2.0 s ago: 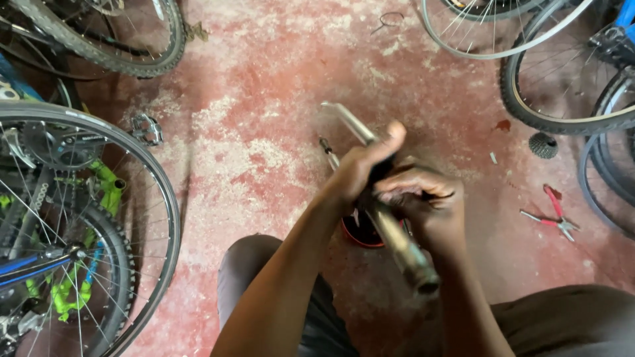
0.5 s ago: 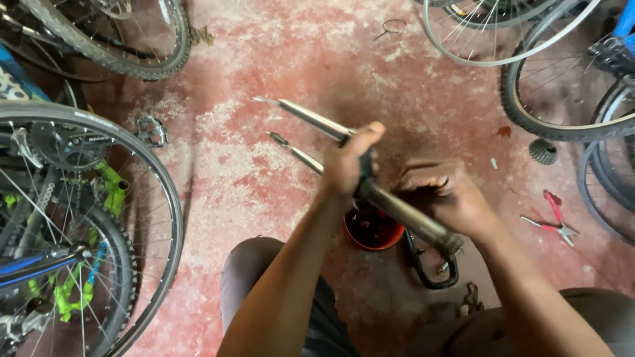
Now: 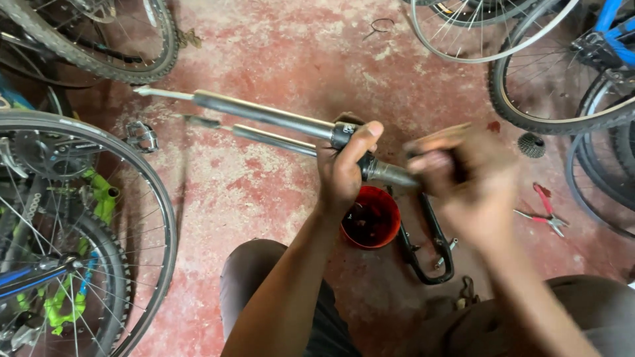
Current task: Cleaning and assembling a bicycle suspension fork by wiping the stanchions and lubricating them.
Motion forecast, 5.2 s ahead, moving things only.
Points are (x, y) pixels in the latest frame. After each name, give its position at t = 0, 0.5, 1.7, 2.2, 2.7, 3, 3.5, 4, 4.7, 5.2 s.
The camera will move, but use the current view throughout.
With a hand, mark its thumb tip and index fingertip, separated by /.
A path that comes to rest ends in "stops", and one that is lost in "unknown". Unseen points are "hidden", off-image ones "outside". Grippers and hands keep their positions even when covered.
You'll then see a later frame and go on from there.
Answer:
suspension fork upper with silver stanchions: (347, 157) (351, 157) (365, 172) (339, 158) (359, 139) (387, 140) (392, 141) (361, 146) (363, 152) (345, 137)
red and grey sandpaper piece: (446, 167) hidden hidden hidden (421, 162) (453, 150) (469, 153) (457, 150) (461, 138) (482, 142)
left hand: (370, 132)/(370, 136) (387, 133)/(371, 143) (408, 162)/(392, 167) (328, 117)/(335, 106) (354, 117)/(371, 108) (390, 138)/(390, 144) (394, 139)/(402, 152) (330, 118)/(368, 122) (336, 121)/(367, 132) (331, 114)/(355, 110)
right hand: (424, 154)/(423, 153) (370, 194)/(375, 163) (370, 210)/(374, 214) (427, 169)/(410, 158) (435, 132)/(418, 132) (476, 105)/(444, 105) (474, 114)/(447, 110) (468, 115)/(438, 122) (491, 103)/(451, 113) (507, 117)/(487, 110)

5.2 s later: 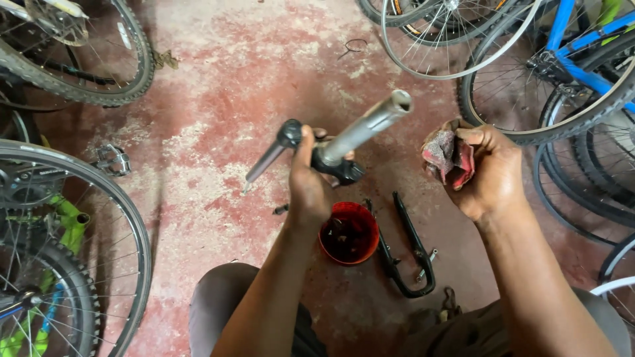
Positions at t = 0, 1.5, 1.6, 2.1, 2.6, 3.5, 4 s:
suspension fork upper with silver stanchions: (319, 157) (262, 151) (264, 150) (271, 155) (296, 159) stops
red and grey sandpaper piece: (449, 159) (426, 149) (431, 147) (393, 175) (339, 235) (361, 223) (375, 215)
left hand: (305, 135)/(327, 130) (257, 133)/(284, 123) (261, 133)/(285, 123) (229, 122)/(277, 138) (255, 132)/(306, 139) (260, 122)/(301, 141) (258, 119)/(299, 139)
right hand: (468, 134)/(451, 128) (441, 138)/(438, 145) (444, 134)/(438, 140) (388, 173)/(397, 170) (351, 241)/(339, 239) (350, 248)/(345, 245) (392, 214)/(381, 204)

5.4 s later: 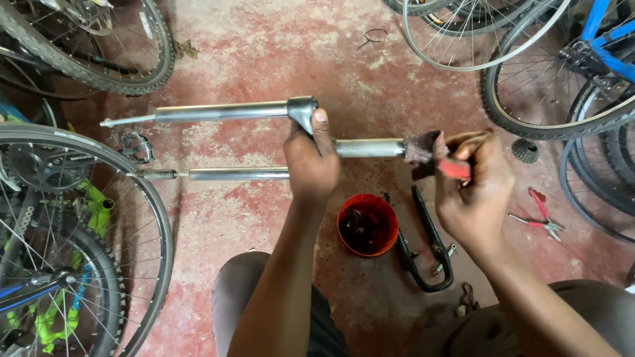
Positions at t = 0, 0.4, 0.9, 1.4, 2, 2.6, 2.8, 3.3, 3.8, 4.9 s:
suspension fork upper with silver stanchions: (308, 141) (320, 145) (317, 148) (330, 151) (328, 154) (307, 146) (305, 147) (316, 166) (347, 195) (356, 196)
red and grey sandpaper piece: (435, 157) (451, 150) (406, 171) (378, 210) (370, 224) (436, 167) (431, 172) (364, 224) hidden hidden
dark grey cloth with cream trim: (465, 300) (465, 300) (465, 300) (465, 300) (465, 300) (465, 300) (465, 300) (465, 300) (465, 300) (474, 313)
left hand: (322, 112)/(323, 123) (344, 118)/(335, 129) (343, 119)/(327, 131) (378, 144)/(344, 144) (367, 148)/(337, 145) (329, 123)/(320, 145) (328, 121)/(320, 144) (315, 137)/(328, 158) (333, 159)/(353, 164) (341, 151)/(364, 155)
right hand: (439, 142)/(461, 161) (427, 141)/(463, 151) (406, 181)/(400, 149) (375, 215)/(380, 216) (361, 236)/(377, 231) (425, 153)/(428, 163) (425, 159)/(428, 151) (364, 216)/(371, 208) (441, 221)/(437, 229) (476, 293)/(484, 301)

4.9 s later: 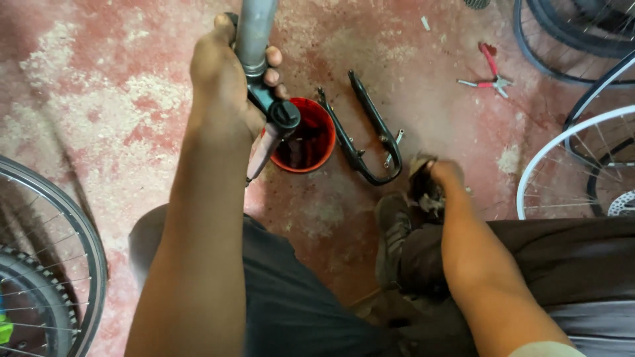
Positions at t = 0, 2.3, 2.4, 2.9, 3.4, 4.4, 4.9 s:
suspension fork upper with silver stanchions: (258, 84) (209, 76) (220, 62) (233, 87) (228, 87) (201, 9) (235, 28)
dark grey cloth with cream trim: (427, 183) hidden outside (538, 28) (466, 109) stops
small beige rag: hidden (438, 148) (438, 148) (438, 148) (438, 148) outside (293, 21)
left hand: (213, 20)/(251, 20) (163, 14)/(209, 38) (170, 7)/(213, 32) (192, 21)/(233, 25) (185, 18)/(225, 27) outside outside/(281, 11)

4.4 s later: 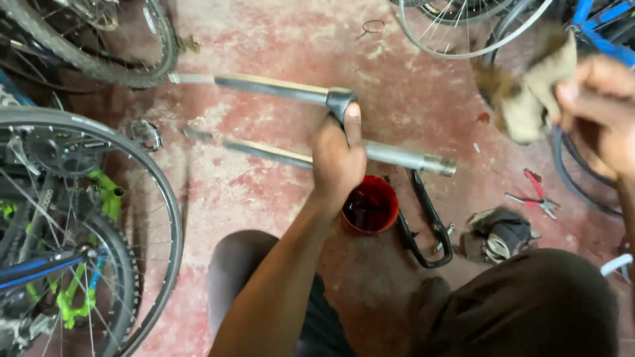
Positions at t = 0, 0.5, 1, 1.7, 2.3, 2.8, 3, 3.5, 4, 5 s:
suspension fork upper with silver stanchions: (335, 134) (356, 152) (332, 151) (360, 172) (377, 199) (406, 226) (413, 235) (377, 189) (379, 183) (353, 196)
small beige rag: (531, 89) (389, 153) (413, 138) (398, 159) (379, 173) (427, 129) (431, 130) (373, 167) (385, 163) (382, 172)
left hand: (352, 111)/(355, 127) (397, 130)/(385, 148) (371, 156)/(357, 145) (380, 184)/(367, 130) (414, 205)/(393, 184) (440, 240)/(403, 178) (448, 252)/(416, 184) (416, 203)/(393, 194) (404, 194)/(390, 188) (369, 203)/(363, 187)
right hand: (561, 98)/(555, 101) (369, 177)/(383, 170) (419, 161)/(414, 148) (390, 169)/(384, 173) (403, 140)/(398, 164) (437, 102)/(424, 114) (451, 90)/(438, 105) (372, 163)/(388, 159) (390, 152)/(383, 163) (363, 184)/(370, 189)

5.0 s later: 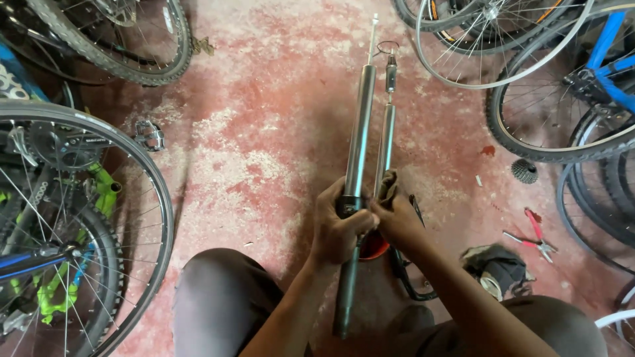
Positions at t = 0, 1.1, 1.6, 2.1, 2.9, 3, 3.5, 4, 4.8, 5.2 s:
suspension fork upper with silver stanchions: (359, 208) (389, 226) (405, 244) (361, 206) (369, 208) (375, 211) (363, 201) (370, 210) (400, 249) (412, 259)
small beige rag: (387, 185) (408, 171) (451, 153) (393, 156) (411, 185) (407, 187) (387, 187) (383, 186) (445, 146) (486, 149)
left hand: (375, 217)/(370, 200) (398, 235)/(396, 221) (418, 260)/(415, 239) (372, 209)/(370, 194) (384, 201)/(372, 187) (388, 201)/(373, 187) (400, 202)/(378, 191) (402, 219)/(385, 205) (424, 267)/(414, 206) (432, 278)/(436, 220)
right hand: (366, 197)/(372, 202) (397, 170)/(395, 180) (456, 137)/(450, 151) (385, 188)/(375, 206) (408, 198)/(413, 205) (404, 198)/(408, 205) (382, 202)/(386, 208) (381, 193)/(386, 195) (458, 139)/(444, 135) (513, 123)/(505, 119)

